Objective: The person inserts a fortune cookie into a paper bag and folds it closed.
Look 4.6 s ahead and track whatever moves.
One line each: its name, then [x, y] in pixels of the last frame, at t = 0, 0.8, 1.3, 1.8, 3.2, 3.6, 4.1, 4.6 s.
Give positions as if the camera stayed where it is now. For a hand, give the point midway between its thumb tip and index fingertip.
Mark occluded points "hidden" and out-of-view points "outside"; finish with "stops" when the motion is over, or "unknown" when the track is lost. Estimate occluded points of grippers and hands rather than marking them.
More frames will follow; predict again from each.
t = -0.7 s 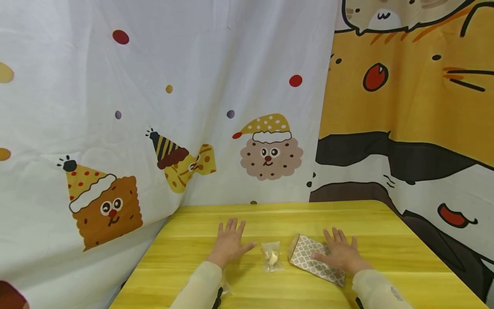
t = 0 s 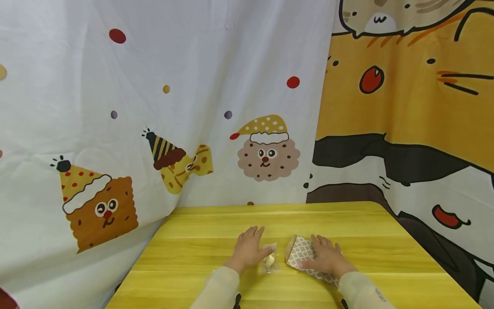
patterned paper bag: [313, 261] [312, 259] [314, 263] [312, 266] [311, 270] stops
left hand: [270, 239] [294, 248] [300, 257] [293, 265] [295, 267] [295, 268] [292, 267] [290, 263]
right hand: [308, 251] [307, 258] [308, 262] [305, 266] [305, 268] [304, 268] [305, 273] [308, 273]

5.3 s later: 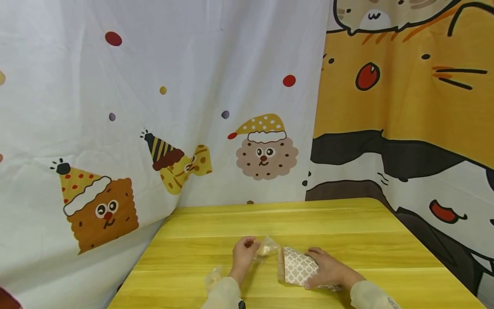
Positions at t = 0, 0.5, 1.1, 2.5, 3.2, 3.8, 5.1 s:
wrapped fortune cookie: [266, 250] [266, 250] [266, 249] [265, 249] [267, 250] [271, 261] [280, 263]
left hand: [260, 242] [258, 249] [260, 252] [263, 257] [263, 257] [267, 265] [278, 266]

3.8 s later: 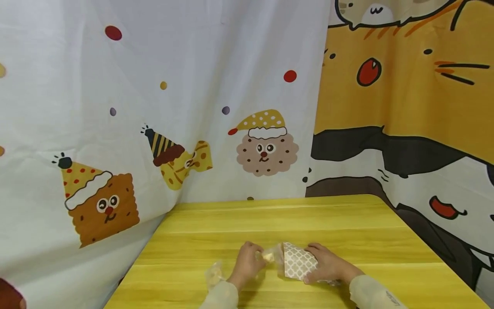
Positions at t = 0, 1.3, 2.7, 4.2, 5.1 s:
left hand: [267, 260] [278, 262] [281, 254] [200, 267] [217, 270]

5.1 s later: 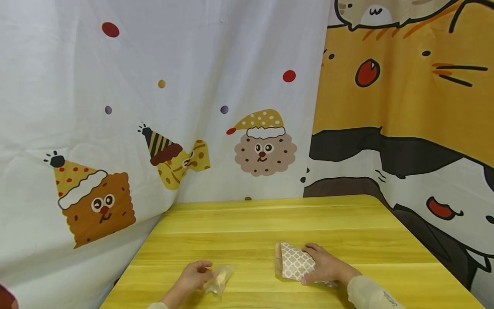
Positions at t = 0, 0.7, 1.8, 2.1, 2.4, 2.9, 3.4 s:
wrapped fortune cookie: [219, 280] [235, 279] [251, 261] [266, 254] [272, 257] [273, 258] [277, 257]
left hand: [215, 271] [230, 268] [250, 252] [263, 247] [271, 250] [270, 251] [275, 250]

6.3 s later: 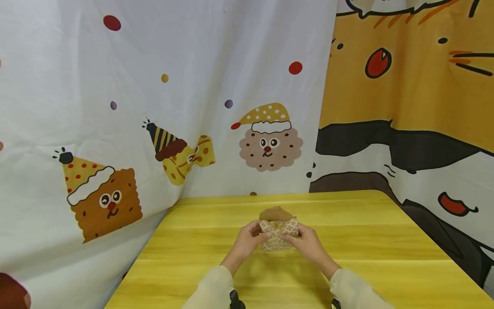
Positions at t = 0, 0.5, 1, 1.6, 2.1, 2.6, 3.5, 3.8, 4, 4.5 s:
patterned paper bag: [278, 233] [279, 237] [276, 249] [280, 256] [280, 257] [282, 254] [281, 254] [282, 254] [280, 252] [280, 250]
right hand: [284, 237] [290, 234] [289, 229] [291, 228] [291, 226] [280, 230] [279, 230] [282, 230] [285, 229] [292, 228]

